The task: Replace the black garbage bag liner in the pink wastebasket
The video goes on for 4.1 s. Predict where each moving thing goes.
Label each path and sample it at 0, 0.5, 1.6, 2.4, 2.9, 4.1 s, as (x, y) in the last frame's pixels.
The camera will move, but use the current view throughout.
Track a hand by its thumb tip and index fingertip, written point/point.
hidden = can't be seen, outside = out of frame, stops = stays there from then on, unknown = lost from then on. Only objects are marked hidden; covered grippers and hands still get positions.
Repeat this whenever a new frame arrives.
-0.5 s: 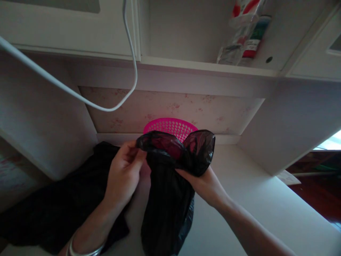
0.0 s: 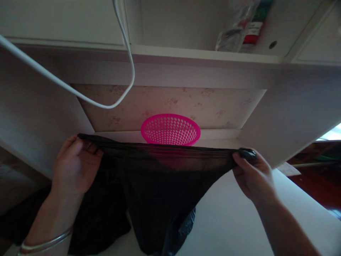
black garbage bag with trash: (161, 192) (163, 198) (164, 195) (165, 199) (164, 193) (166, 208)
left hand: (91, 137)/(84, 137) (45, 147)/(61, 141) (93, 163)/(110, 142) (128, 160)/(125, 156) (93, 169)/(100, 156) (127, 175)/(127, 172)
right hand: (228, 154)/(232, 152) (281, 160)/(266, 142) (237, 178)/(224, 151) (209, 172)/(203, 161) (242, 165)/(231, 150) (203, 174)/(200, 171)

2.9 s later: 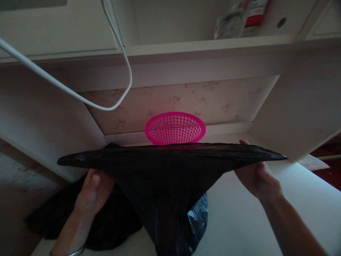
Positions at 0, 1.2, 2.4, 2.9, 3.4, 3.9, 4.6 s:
black garbage bag with trash: (169, 192) (172, 207) (178, 220) (180, 230) (183, 228) (184, 227) (178, 222)
left hand: (100, 171)/(108, 158) (132, 175)/(133, 172) (167, 178)/(170, 180) (195, 209)/(201, 205) (188, 201)/(192, 205) (187, 209)/(194, 214) (171, 178)/(172, 180)
right hand: (253, 160)/(239, 145) (210, 172)/(206, 168) (180, 190)/(188, 204) (187, 210)/(178, 206) (194, 190)/(181, 184) (190, 176)/(191, 187) (197, 198)/(182, 200)

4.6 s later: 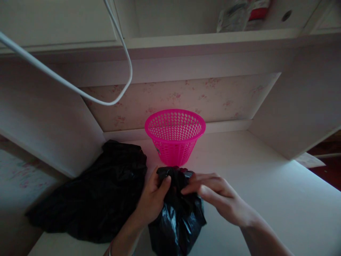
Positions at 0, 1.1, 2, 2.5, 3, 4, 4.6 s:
black garbage bag with trash: (177, 215) (182, 217) (185, 207) (184, 219) (181, 221) (260, 178) (255, 174)
left hand: (171, 174)/(172, 176) (175, 193)/(187, 192) (166, 231)/(173, 232) (188, 179)/(191, 180) (183, 175)/(190, 177) (176, 214)/(176, 216) (147, 204)/(142, 193)
right hand: (196, 193)/(182, 195) (187, 190)/(178, 175) (202, 151)/(202, 150) (188, 183)/(174, 167) (167, 196)/(167, 180) (252, 159)/(250, 160) (272, 178)/(313, 172)

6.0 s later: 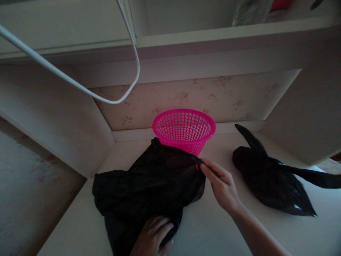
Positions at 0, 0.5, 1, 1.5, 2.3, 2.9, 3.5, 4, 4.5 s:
empty black garbage bag: (147, 193) (151, 192) (151, 193) (157, 194) (160, 208) (173, 210) (160, 196) (165, 209) (165, 199)
left hand: (168, 237)/(174, 225) (174, 234)/(183, 223) (168, 224)/(173, 218) (173, 233)/(177, 228) (156, 164)/(157, 154) (137, 148)/(138, 148) (110, 129)/(113, 130) (137, 193)/(140, 187) (122, 191)/(130, 190)
right hand: (200, 163)/(195, 160) (197, 203)/(209, 178) (223, 182)/(219, 179) (226, 178)/(231, 161) (210, 181)/(198, 175) (232, 183)/(226, 184) (240, 156)/(237, 146) (198, 182)/(194, 179) (211, 199)/(201, 178)

